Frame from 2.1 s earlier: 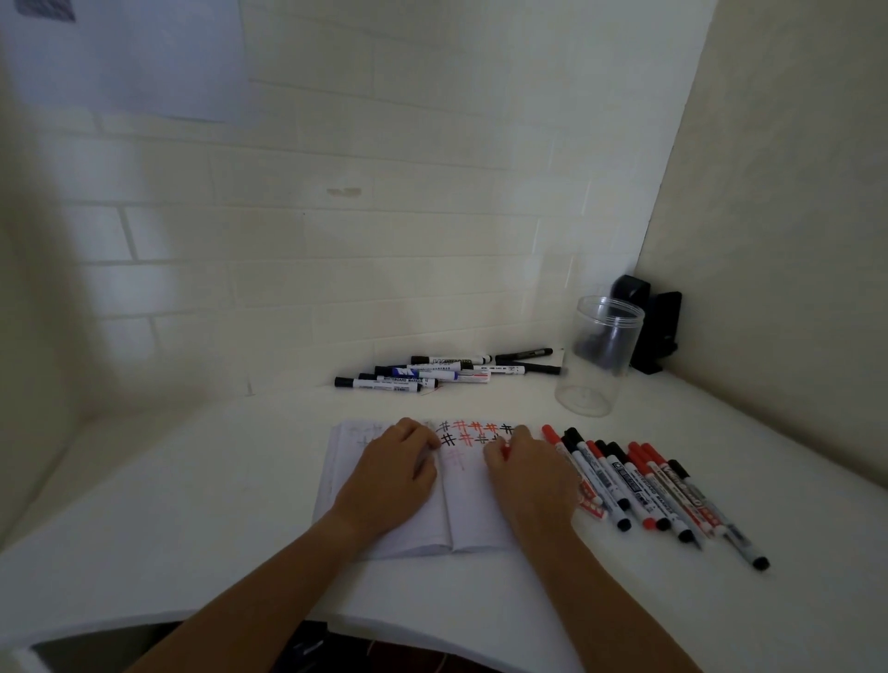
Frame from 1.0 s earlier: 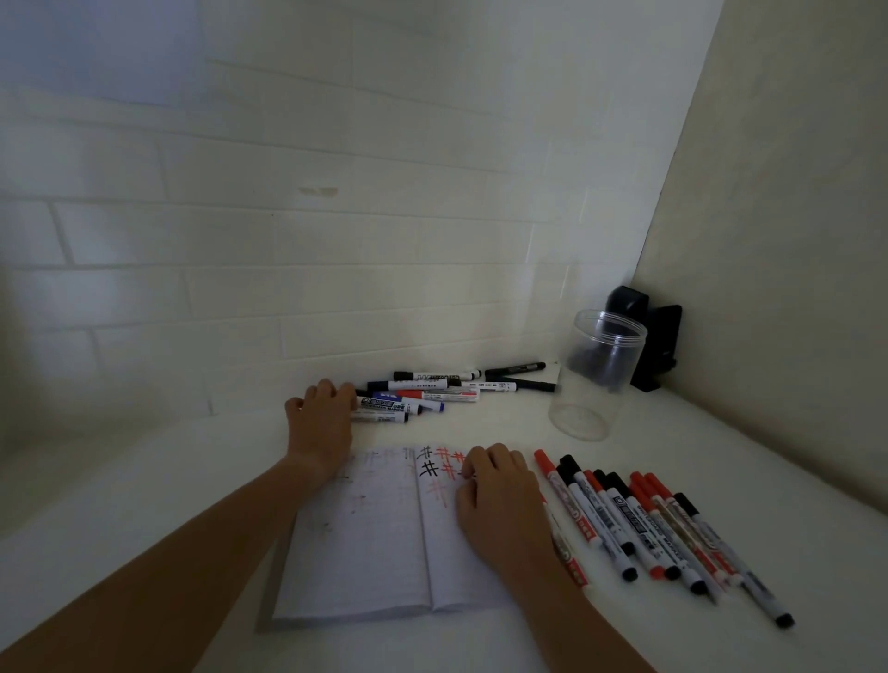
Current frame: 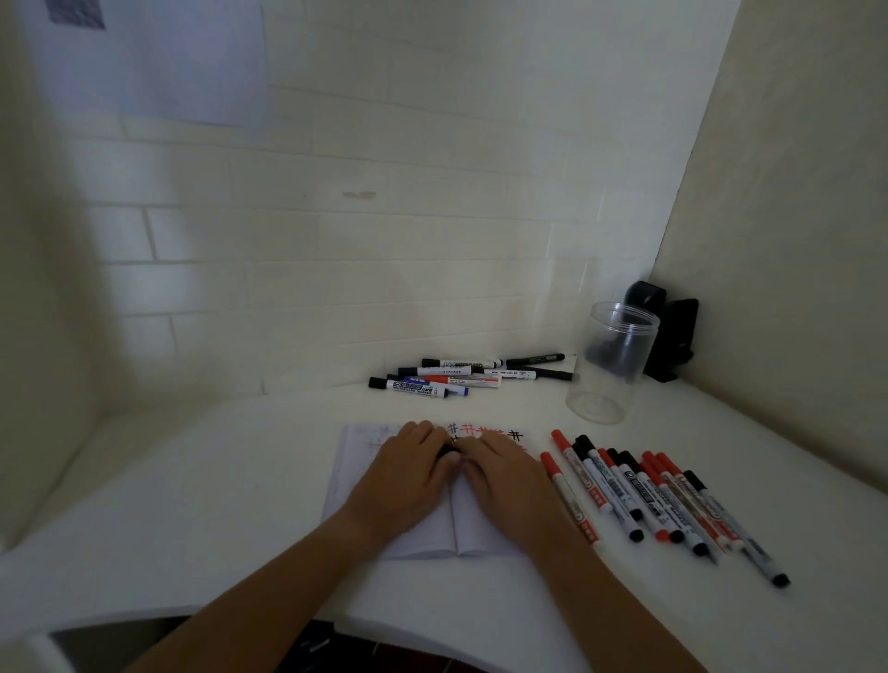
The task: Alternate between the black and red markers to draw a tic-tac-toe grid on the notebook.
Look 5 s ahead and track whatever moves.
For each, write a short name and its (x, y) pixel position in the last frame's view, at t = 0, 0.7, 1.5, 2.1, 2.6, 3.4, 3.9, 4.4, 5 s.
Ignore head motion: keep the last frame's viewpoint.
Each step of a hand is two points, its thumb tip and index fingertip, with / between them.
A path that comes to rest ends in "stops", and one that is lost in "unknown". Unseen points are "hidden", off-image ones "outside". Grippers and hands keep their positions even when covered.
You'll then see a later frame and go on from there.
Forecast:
black-capped white marker: (455, 447) (463, 463) (505, 450) (533, 435) (540, 439) (536, 442) (539, 439) (540, 438) (531, 443)
left hand: (452, 449)/(449, 454) (444, 445)/(438, 462) (469, 480)/(454, 431) (471, 487)/(454, 434) (473, 486)/(455, 433) (472, 486)/(455, 434) (472, 487)/(455, 435) (439, 466)/(454, 425) (442, 459)/(452, 437)
right hand: (462, 456)/(454, 446) (450, 458)/(461, 458) (531, 427)/(517, 396) (509, 435)/(496, 425) (510, 440)/(512, 448) (505, 445)/(507, 459) (510, 443)/(511, 464) (509, 443)/(517, 463) (490, 441)/(489, 446)

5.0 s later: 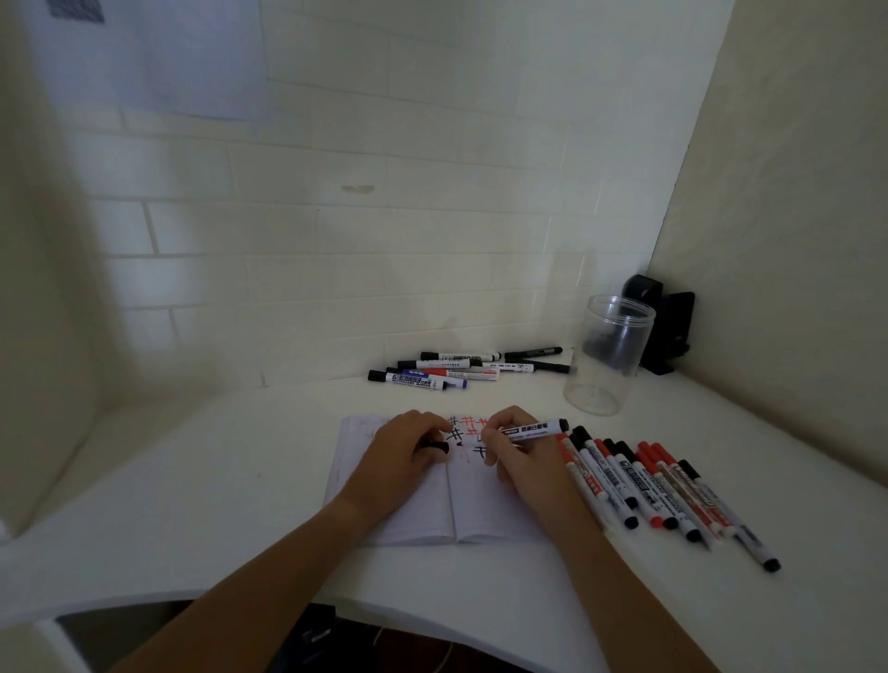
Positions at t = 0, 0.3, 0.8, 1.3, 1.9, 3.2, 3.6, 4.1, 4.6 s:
black-capped white marker: (527, 432) (508, 425) (486, 433) (459, 449) (513, 474) (585, 493) stops
black-capped white marker: (407, 379) (407, 379) (407, 379) (407, 379) (407, 379) (407, 379) (416, 378) (426, 381) (472, 421)
black-capped white marker: (436, 364) (436, 364) (436, 364) (436, 364) (436, 364) (436, 364) (436, 364) (434, 370) (433, 392)
red-capped white marker: (463, 373) (463, 373) (463, 373) (463, 373) (463, 373) (463, 373) (463, 373) (464, 378) (469, 402)
left hand: (440, 449)/(450, 428) (447, 449)/(457, 439) (448, 440)/(453, 432) (447, 441)/(448, 428) (431, 451)/(450, 446) (432, 427)/(437, 427) (399, 391)/(412, 372) (400, 388)/(411, 372) (460, 433)/(470, 420)
right hand: (488, 431)/(487, 436) (476, 437)/(473, 439) (500, 415)/(507, 427) (449, 455)/(452, 454) (452, 442)/(492, 478) (481, 443)/(475, 439) (481, 442)/(475, 440) (482, 440)/(475, 436) (467, 438)/(471, 412)

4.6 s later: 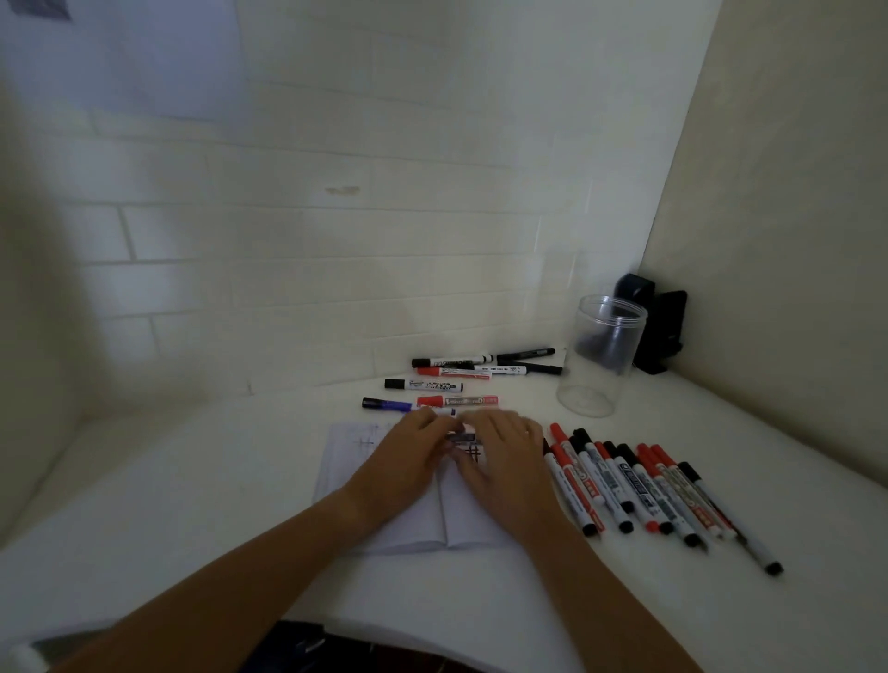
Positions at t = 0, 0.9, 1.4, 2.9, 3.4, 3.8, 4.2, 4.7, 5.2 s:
black-capped white marker: (462, 427) (447, 462) (502, 449) (537, 426) (529, 430) (537, 427) (543, 421) (499, 436) (469, 441)
left hand: (450, 439)/(460, 425) (428, 446)/(426, 467) (460, 485)/(440, 448) (460, 480)/(443, 430) (458, 477)/(444, 429) (444, 466)/(444, 428) (423, 453)/(433, 440) (436, 460)/(439, 434) (443, 450)/(443, 444)
right hand: (457, 444)/(462, 417) (442, 457)/(453, 457) (518, 425)/(498, 404) (513, 432)/(511, 449) (509, 431)/(506, 451) (512, 434)/(512, 457) (514, 432)/(517, 457) (475, 434)/(467, 438) (486, 422)/(473, 427)

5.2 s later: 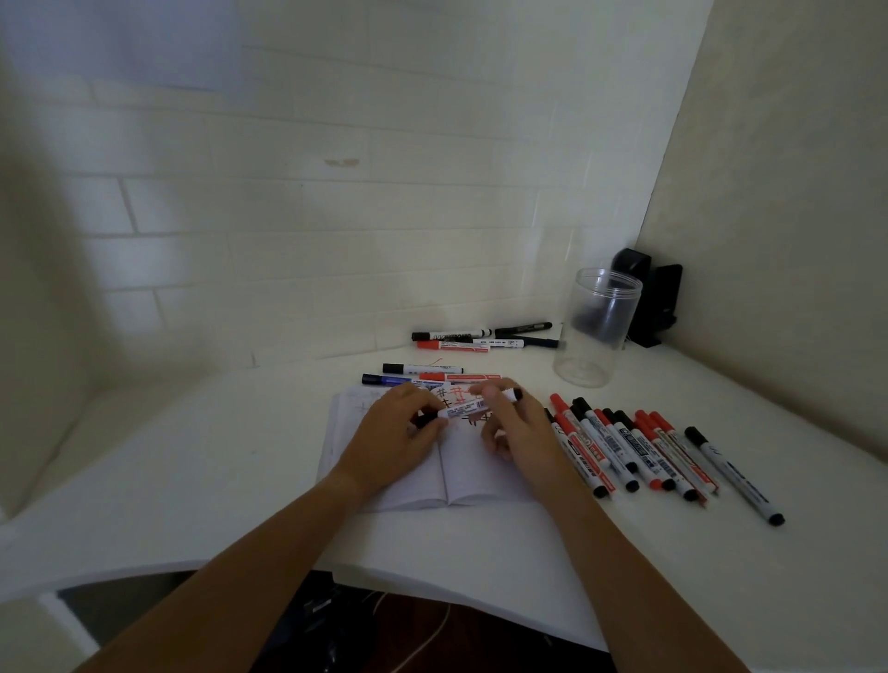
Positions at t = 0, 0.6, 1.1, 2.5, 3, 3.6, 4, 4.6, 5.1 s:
black-capped white marker: (469, 407) (443, 421) (462, 408) (530, 438) (562, 459) stops
blue and white marker: (407, 380) (407, 380) (407, 380) (407, 380) (407, 380) (412, 382) (443, 374) (455, 416) (476, 424)
left hand: (444, 416)/(444, 410) (432, 425)/(444, 396) (416, 430)/(435, 391) (428, 429)/(450, 421) (431, 422)/(449, 417) (373, 377)/(384, 370) (391, 382)/(411, 366) (443, 402)/(440, 423) (417, 396)/(422, 416)
right hand: (485, 388)/(473, 393) (442, 424)/(441, 411) (461, 417)/(455, 398) (493, 413)/(503, 402) (485, 412)/(478, 403) (481, 414)/(478, 413) (476, 407)/(486, 379) (449, 418)/(456, 415) (452, 410)/(472, 417)

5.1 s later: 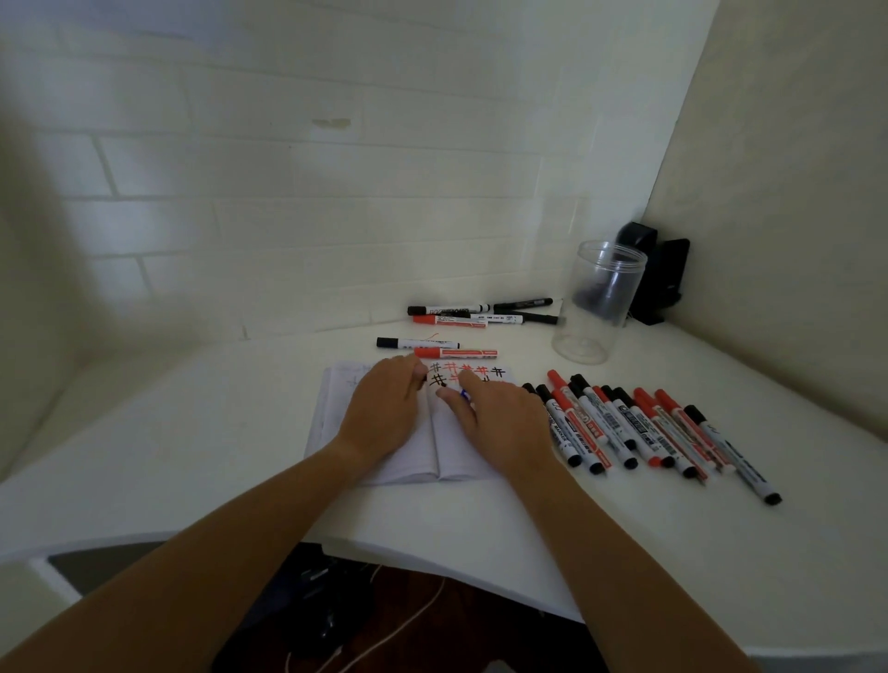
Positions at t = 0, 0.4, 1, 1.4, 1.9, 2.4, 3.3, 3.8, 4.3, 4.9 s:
blue and white marker: (469, 398) (498, 359) (490, 376) (504, 359) (501, 372) (506, 372) (506, 372) (465, 387) (452, 391) (435, 392)
open notebook: (433, 425) (433, 425) (413, 426) (378, 419) stops
left hand: (409, 370)/(415, 390) (459, 412)/(437, 389) (432, 434)/(418, 379) (411, 427)/(395, 380) (415, 431)/(397, 377) (416, 430)/(397, 379) (396, 400)/(394, 389) (398, 397)/(398, 391) (410, 404)/(412, 402) (402, 395)/(410, 369)
right hand: (445, 385)/(466, 392) (488, 382)/(482, 355) (490, 379)/(496, 356) (486, 358)/(485, 384) (468, 372)/(467, 380) (475, 380)/(477, 395) (479, 377)/(482, 395) (433, 389)/(434, 387) (424, 397)/(426, 392) (453, 374)/(446, 388)

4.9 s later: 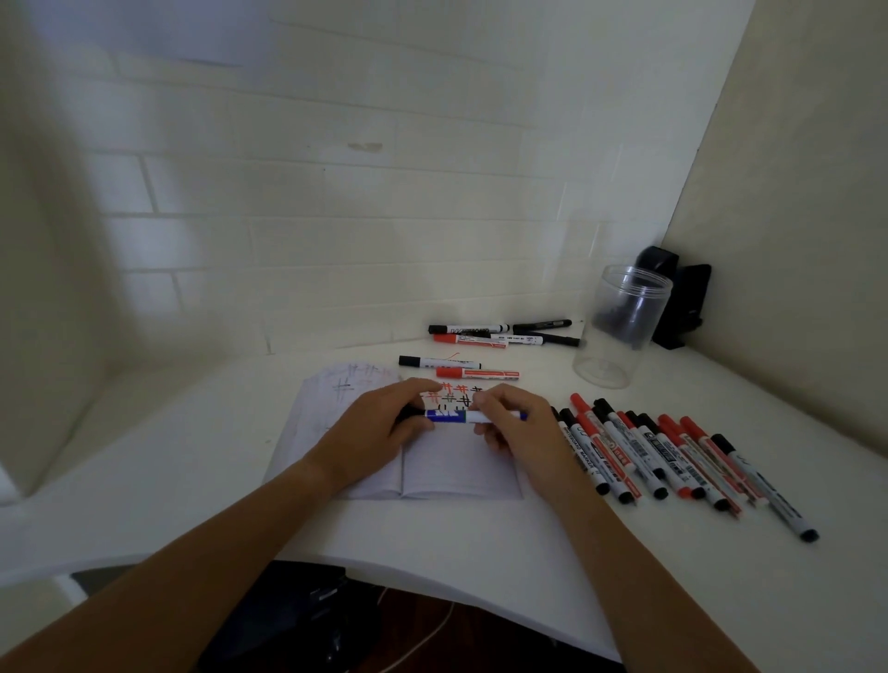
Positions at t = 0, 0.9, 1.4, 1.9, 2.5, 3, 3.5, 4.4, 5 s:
blue and white marker: (463, 415) (493, 434) (518, 448) (478, 416) (588, 520) outside hidden hidden hidden
left hand: (428, 416)/(437, 389) (422, 419)/(430, 419) (416, 422)/(429, 425) (418, 419)/(427, 427) (516, 527)/(518, 512) (758, 662)/(736, 621) (749, 656)/(728, 621) (510, 458)/(512, 456) (413, 375)/(418, 385)
right hand: (480, 397)/(473, 410) (457, 410)/(463, 418) (455, 420)/(489, 449) (477, 415)/(474, 391) (589, 533)/(590, 496) outside outside (609, 512)/(599, 503) (467, 393)/(463, 385)

